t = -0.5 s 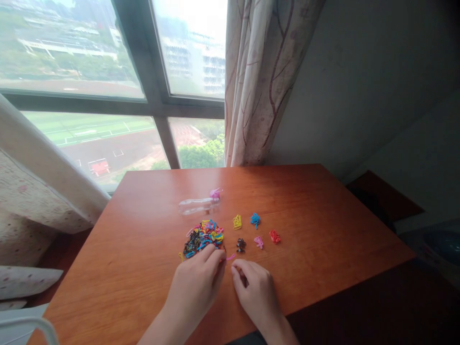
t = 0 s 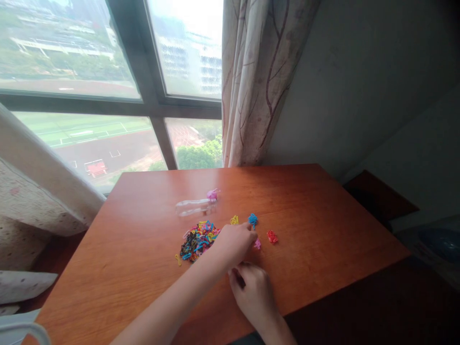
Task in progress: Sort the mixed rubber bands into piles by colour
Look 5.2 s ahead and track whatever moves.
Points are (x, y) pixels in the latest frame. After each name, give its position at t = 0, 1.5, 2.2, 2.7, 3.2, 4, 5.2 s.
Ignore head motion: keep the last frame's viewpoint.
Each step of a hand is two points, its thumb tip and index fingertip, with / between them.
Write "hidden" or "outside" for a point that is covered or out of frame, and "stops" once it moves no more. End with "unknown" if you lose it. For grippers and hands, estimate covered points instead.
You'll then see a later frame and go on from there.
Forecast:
red rubber band: hidden (222, 267) (275, 239) hidden hidden hidden hidden
left hand: (249, 242)/(249, 246) (197, 281)/(204, 280) (198, 279)/(204, 280) (198, 280)/(203, 280) (197, 275)/(200, 273) (203, 270)/(206, 269) (190, 280)/(196, 277)
right hand: (236, 270)/(232, 279) (229, 269)/(225, 274) (278, 238)/(278, 240) (265, 245)/(262, 247) (225, 272)/(219, 277) stops

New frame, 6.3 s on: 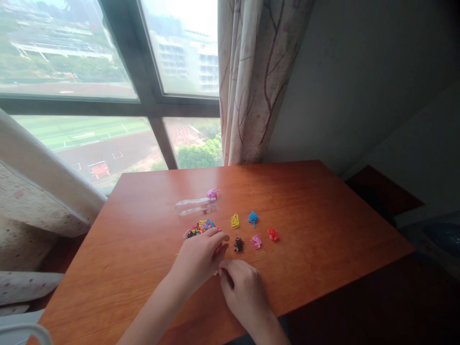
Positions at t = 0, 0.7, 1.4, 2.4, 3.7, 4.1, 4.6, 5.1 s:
pink rubber band: hidden (214, 270) (258, 245) hidden hidden hidden hidden hidden
yellow rubber band: hidden (210, 275) (210, 275) (210, 275) (225, 231) (236, 219) hidden hidden
yellow rubber band: hidden hidden (217, 273) (217, 273) (216, 272) (216, 272) (217, 273) (237, 222)
left hand: (222, 245)/(227, 246) (199, 275)/(205, 272) (199, 275)/(205, 272) (200, 276)/(206, 274) (215, 234)/(217, 236) (231, 218)/(231, 222) (217, 231)/(218, 232) (192, 281)/(199, 282)
right hand: (226, 272)/(220, 277) (221, 271)/(216, 277) (260, 249)/(260, 253) (236, 267)/(232, 272) (227, 273)/(222, 279) (227, 274)/(222, 280) (227, 273)/(223, 279) (245, 224)/(242, 227)

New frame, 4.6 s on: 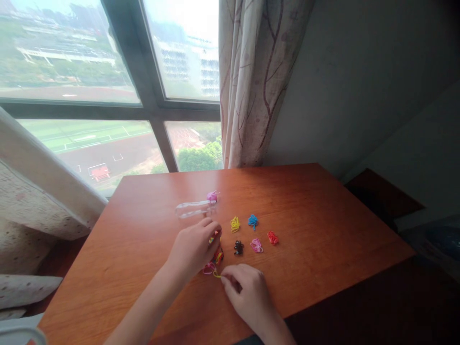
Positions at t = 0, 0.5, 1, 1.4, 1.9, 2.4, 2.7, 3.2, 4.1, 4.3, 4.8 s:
yellow rubber band: (217, 276) (237, 225) (236, 223) hidden hidden hidden hidden hidden hidden hidden hidden
pink rubber band: hidden hidden hidden hidden (213, 267) (238, 260) (258, 250) (258, 250) hidden hidden hidden
left hand: (217, 234)/(218, 235) (192, 285)/(199, 285) (192, 284)/(200, 283) (193, 283)/(200, 281) stops
right hand: (227, 277)/(223, 283) (245, 227)/(242, 230) (241, 226)/(239, 227) (232, 261)/(227, 262) (221, 271)/(217, 277) (242, 265)/(240, 269) (261, 254)/(260, 256) (261, 254)/(261, 255) (222, 268)/(222, 269) (224, 265)/(221, 268) (225, 263)/(222, 266)

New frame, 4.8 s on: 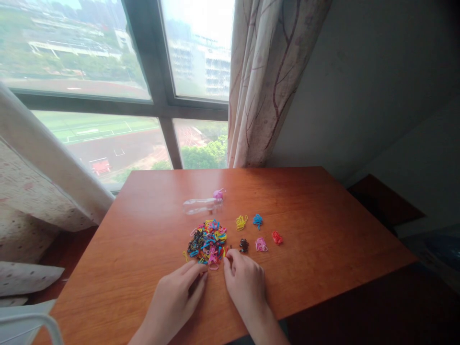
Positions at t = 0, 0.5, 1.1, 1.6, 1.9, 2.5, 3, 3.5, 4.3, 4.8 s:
red rubber band: (227, 251) (228, 249) (230, 247) (227, 252) (227, 254) (226, 259) (227, 260) (231, 264) (282, 240) (283, 239)
black rubber band: (231, 247) (231, 245) (231, 247) (229, 252) (228, 256) (225, 260) (225, 261) stops
right hand: (230, 259)/(227, 262) (230, 258)/(227, 255) (233, 258)/(235, 244) (229, 261)/(227, 253) (228, 258)/(227, 259) (228, 262)/(225, 269) (230, 263)/(226, 268) (231, 266)/(228, 273) (288, 243)/(286, 246) (289, 240)/(286, 242)

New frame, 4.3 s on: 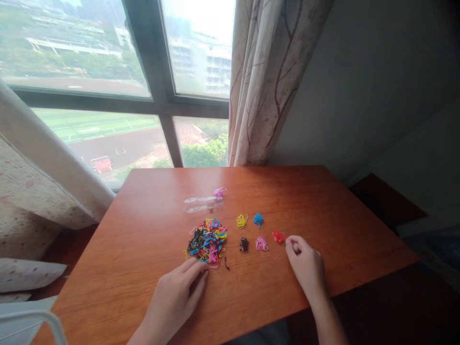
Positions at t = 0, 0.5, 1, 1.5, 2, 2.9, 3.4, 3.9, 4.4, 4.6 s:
black rubber band: (226, 263) (226, 263) (226, 263) (226, 263) (226, 263) (226, 263) (227, 260) (245, 246) hidden hidden
light pink rubber band: (213, 266) (213, 266) (214, 265) (214, 268) (262, 239) hidden hidden hidden hidden hidden
left hand: (203, 274)/(210, 273) (202, 275)/(209, 273) (207, 269)/(213, 267) (206, 273)/(212, 274) (255, 241)/(254, 246) (206, 269)/(211, 270) (206, 273)/(210, 274) (207, 274)/(210, 279) stops
right hand: (289, 242)/(287, 245) (290, 239)/(287, 241) (239, 266)/(233, 268) (240, 271)/(234, 274) (243, 274)/(236, 279) (239, 271)/(233, 272) (235, 267)/(231, 272) (251, 250)/(245, 253) (244, 256)/(237, 257) (232, 264)/(226, 266)

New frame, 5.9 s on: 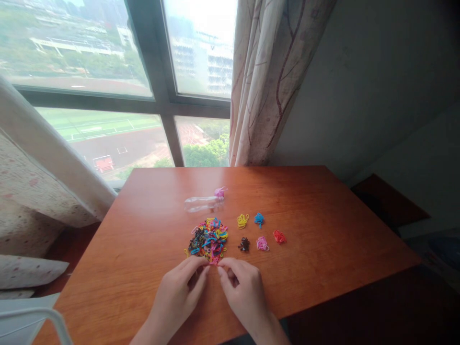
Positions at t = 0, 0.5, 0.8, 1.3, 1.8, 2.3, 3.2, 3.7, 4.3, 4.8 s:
red rubber band: (215, 265) (259, 245) (284, 239) (280, 237) hidden hidden hidden hidden hidden hidden
yellow rubber band: (187, 253) (187, 253) (187, 253) (187, 253) hidden hidden (205, 253) (234, 226) (239, 219) hidden
left hand: (206, 271)/(211, 269) (206, 271)/(212, 269) (207, 272)/(212, 268) (206, 271)/(212, 267) (203, 263)/(208, 256) (202, 260)/(206, 258) (202, 258)/(204, 260) (226, 231)/(228, 234) (233, 220)/(234, 221) (201, 264)/(203, 263)
right hand: (223, 268)/(217, 271) (261, 250)/(257, 251) (289, 241)/(288, 242) (281, 243)/(279, 243) (234, 265)/(227, 268) (235, 266)/(229, 268) (235, 266)/(229, 269) (235, 267)/(228, 269) (236, 267)/(228, 270) (227, 271)/(226, 276)

